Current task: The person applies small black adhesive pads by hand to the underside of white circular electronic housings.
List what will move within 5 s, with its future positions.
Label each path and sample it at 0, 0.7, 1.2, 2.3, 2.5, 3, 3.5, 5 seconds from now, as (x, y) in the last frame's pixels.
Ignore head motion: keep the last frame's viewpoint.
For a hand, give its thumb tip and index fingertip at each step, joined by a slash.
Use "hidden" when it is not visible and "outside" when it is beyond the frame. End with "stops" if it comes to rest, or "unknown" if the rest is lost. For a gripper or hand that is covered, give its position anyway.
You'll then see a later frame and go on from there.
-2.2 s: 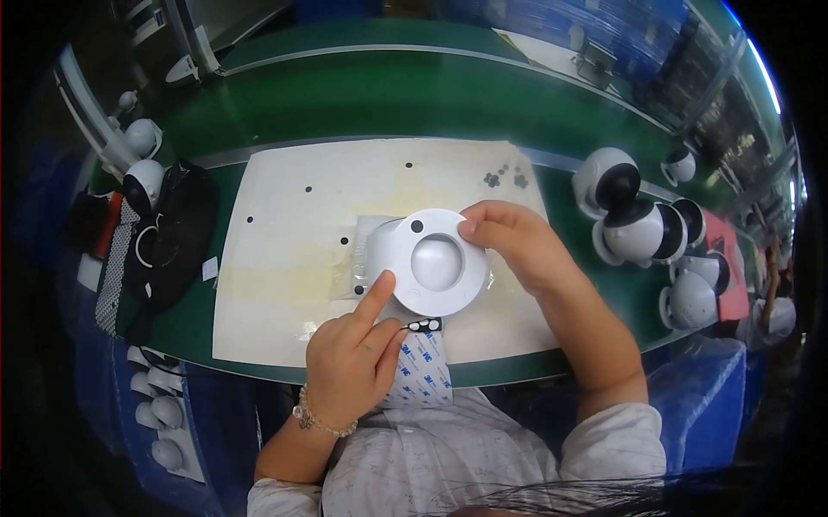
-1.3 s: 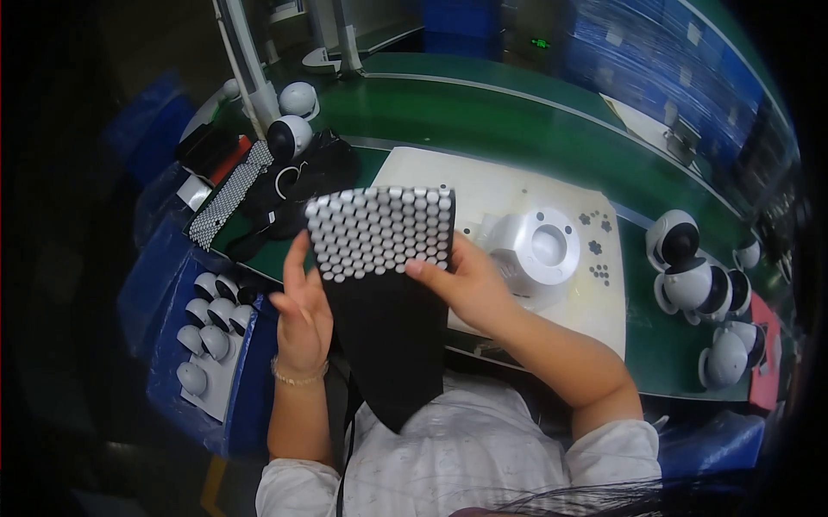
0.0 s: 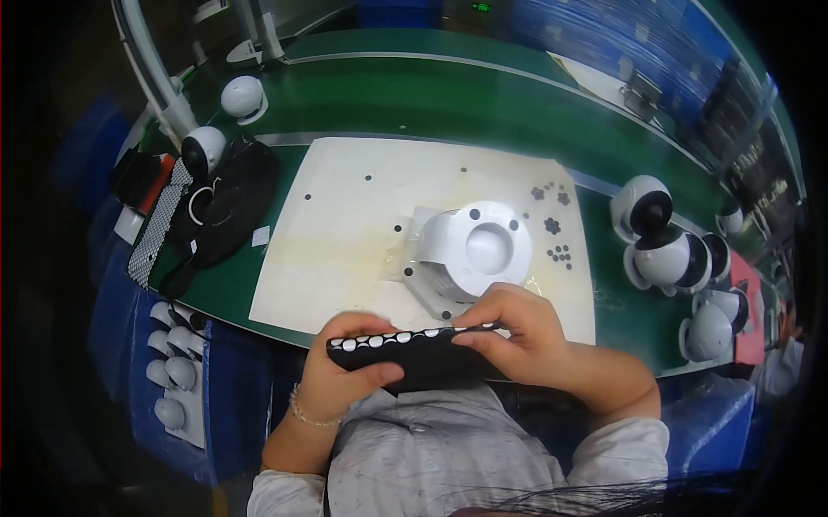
white dome camera housing: (476, 251) (476, 251) (471, 249) (473, 249) (480, 252) (479, 248) (481, 248) (601, 132)
white dome camera housing: (243, 98) (243, 98) (243, 98) (243, 98) (243, 98) (243, 98) (243, 98) (399, 80)
black sheet of adhesive pads: (420, 355) (450, 345) (465, 344) (466, 338) (476, 334) (473, 335) (474, 336) (412, 330)
left hand: (397, 362)/(375, 333) (421, 354)/(421, 336) (431, 350)/(452, 327) (445, 336)/(455, 318) (448, 336)/(457, 318) (442, 333)/(453, 315) (441, 336)/(453, 315) (393, 325)/(388, 311)
right hand: (462, 343)/(458, 323) (505, 334)/(502, 311) (495, 291)/(492, 241) (514, 318)/(494, 281) (528, 291)/(531, 278) (516, 293)/(515, 286) (514, 317)/(517, 284) (406, 103)/(414, 96)

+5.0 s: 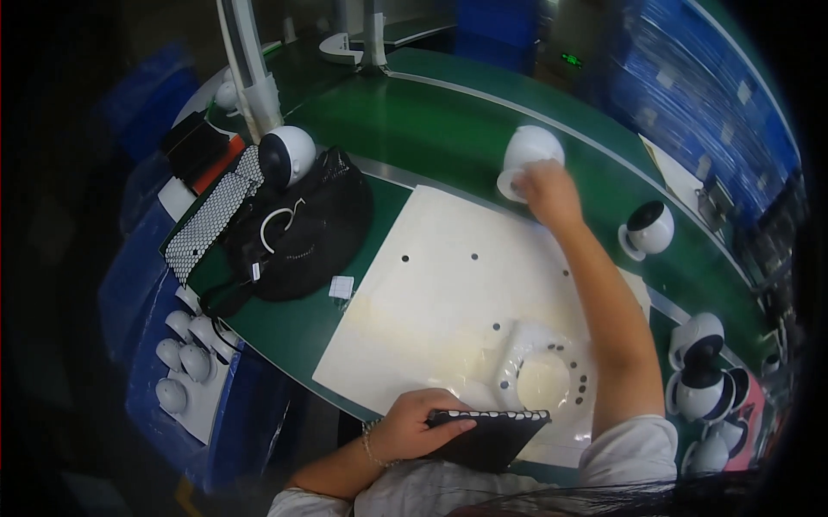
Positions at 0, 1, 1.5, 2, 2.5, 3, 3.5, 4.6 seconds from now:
white dome camera housing: (530, 158) (577, 388) (577, 388) (577, 388) (567, 388) (567, 386) (570, 386) (564, 382)
black sheet of adhesive pads: (485, 436) (527, 463) (529, 465) (532, 464) (543, 452) stops
left hand: (468, 426)/(466, 412) (515, 457)/(516, 447) (523, 454)/(521, 445) (519, 456)/(519, 444) (517, 448)/(532, 439) (523, 447)/(534, 434) stops
right hand: (523, 179)/(532, 172) (563, 464)/(570, 451) (559, 475)/(559, 469) (549, 494)/(548, 501) (594, 376)/(643, 317) (596, 376)/(626, 333) (591, 413)/(628, 387) (578, 448)/(596, 416)

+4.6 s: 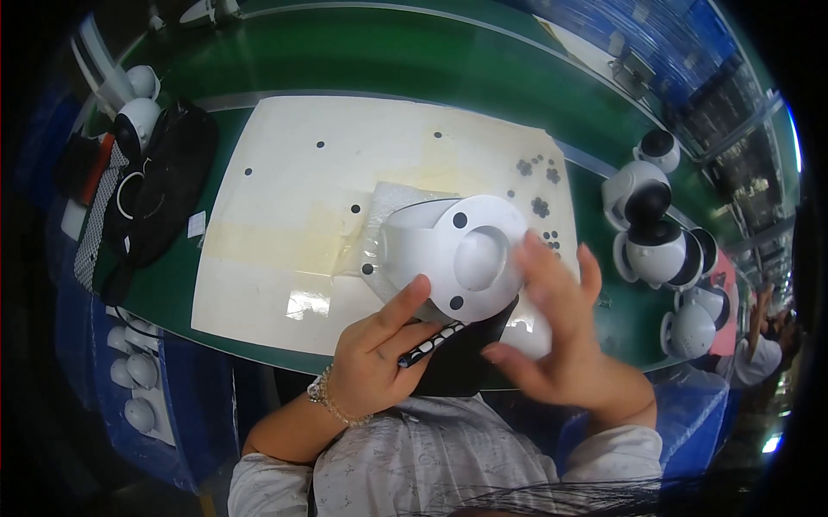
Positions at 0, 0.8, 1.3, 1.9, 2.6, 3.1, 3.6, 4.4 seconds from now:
black sheet of adhesive pads: (459, 352) (461, 351) (463, 350) (459, 352) (442, 372) (430, 380) (458, 352) (460, 352)
left hand: (426, 348)/(433, 328) (426, 344)/(431, 327) (424, 345)/(429, 328) (423, 342)/(429, 327) (420, 365)/(415, 347) (426, 379)/(409, 365) (429, 352)/(419, 342) (430, 350)/(422, 335)
right hand: (498, 342)/(503, 291) (520, 231)/(510, 224) (513, 235)/(513, 223) (517, 218)/(498, 205) (496, 372)/(499, 336) (483, 370)/(482, 359) (512, 305)/(513, 296) (516, 328)/(527, 285)

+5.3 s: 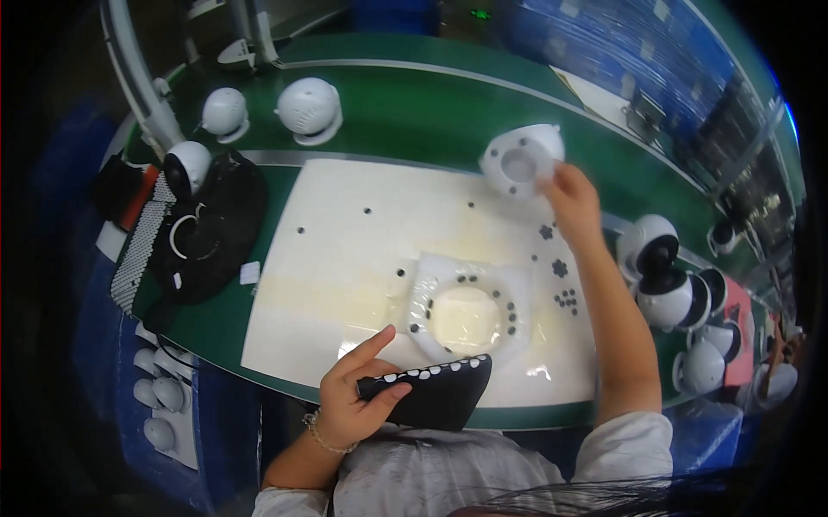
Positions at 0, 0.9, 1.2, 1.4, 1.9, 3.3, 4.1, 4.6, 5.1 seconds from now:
white dome camera housing: (521, 160) (571, 149) stops
white dome camera housing: (309, 109) (341, 103) (456, 227) (502, 311) (499, 314) (499, 314) (479, 318) (483, 318) (490, 314)
black sheet of adhesive pads: (433, 390) (382, 386) (401, 404) (445, 407) (458, 404) (461, 412) (491, 394) stops
left hand: (407, 393)/(398, 375) (360, 386)/(353, 365) (375, 410)/(368, 397) (413, 414)/(405, 398) (433, 409)/(417, 396) (440, 410)/(433, 396) (461, 393)/(477, 378) stops
right hand: (545, 185)/(542, 171) (349, 124)/(352, 115) (518, 180)/(506, 185) (554, 280)/(541, 279) (531, 384)/(557, 338) (509, 443)/(504, 401) (505, 306)/(509, 215) (522, 344)/(514, 312) (525, 365)/(534, 292)

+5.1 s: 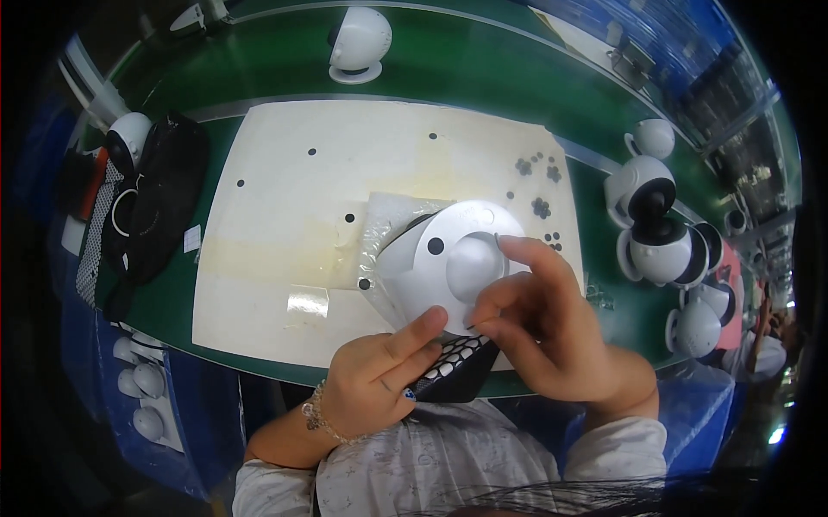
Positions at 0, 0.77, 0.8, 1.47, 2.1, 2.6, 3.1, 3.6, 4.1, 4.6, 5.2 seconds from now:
white dome camera housing: (450, 265) (457, 269) (455, 268) (460, 266) (461, 263) (456, 266) (459, 268) (460, 270) (494, 23) (623, 102) (623, 102)
white dome camera housing: (360, 43) (360, 43) (360, 43) (360, 43) (360, 43) (360, 43) (360, 43) (360, 43) (360, 43) (581, 84) (553, 188)
black sheet of adhesive pads: (455, 367) (466, 360) (466, 359) (464, 360) (454, 356) (464, 363) (465, 364) (467, 364) (446, 364) (440, 358) (441, 365)
left hand: (427, 363)/(434, 344) (421, 367)/(431, 349) (419, 367)/(430, 349) (414, 367)/(426, 351) (417, 370)/(430, 346) (417, 367)/(430, 345) (417, 369)/(432, 347) (420, 368)/(431, 349) (398, 375)/(407, 355) (397, 364)/(401, 346) (409, 365)/(406, 348)
right hand: (497, 329)/(504, 236) (529, 298)/(530, 285) (527, 297)/(527, 286) (517, 299)/(515, 291) (479, 378)/(477, 345) (522, 310)/(519, 303) (501, 228)/(497, 219) (508, 214)/(489, 207) (454, 79)/(462, 82) (512, 108)/(526, 107) (570, 173)/(551, 149)

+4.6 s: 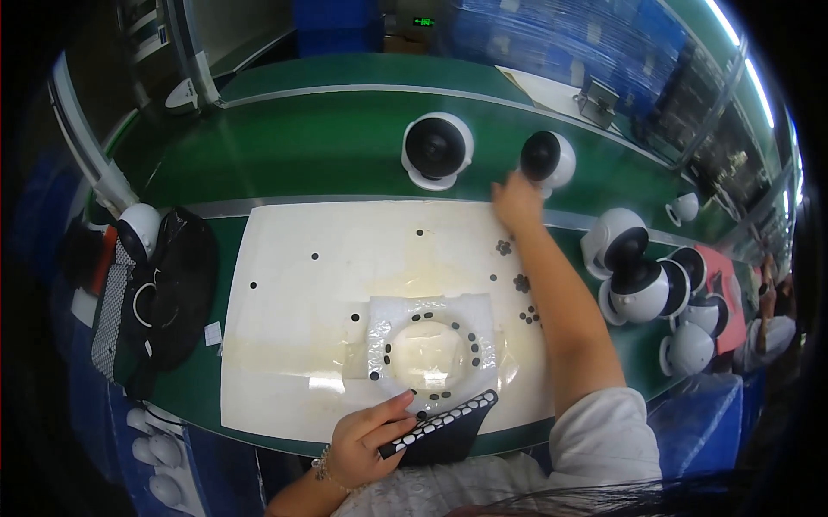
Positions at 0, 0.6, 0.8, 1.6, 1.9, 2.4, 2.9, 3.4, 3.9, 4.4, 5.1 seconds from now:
white dome camera housing: (547, 162) (500, 312) (457, 377) (449, 358) (449, 358) (449, 358) (449, 358) (444, 358) stops
black sheet of adhesive pads: (444, 428) (445, 434) (451, 438) (439, 459) (429, 454) (440, 440) (455, 432) (469, 427) (470, 428) (463, 432) (460, 432)
left hand: (407, 436)/(409, 422) (417, 436)/(414, 423) (424, 440)/(409, 428) (422, 447)/(426, 430) (424, 445)/(431, 431) (430, 445)/(426, 424) (439, 446)/(431, 437) (448, 429)/(438, 421) (444, 429)/(432, 425) (442, 434)/(434, 424) (427, 430)/(427, 418)
right hand: (490, 185)/(503, 181) (536, 268)/(519, 245) (481, 333)/(465, 306) (461, 469)/(438, 465) (459, 465)/(433, 461) (450, 485)/(428, 505) (451, 490)/(446, 513) (470, 326)/(456, 257) (469, 334)/(456, 277) (485, 393)/(488, 347) (474, 395)/(479, 327)

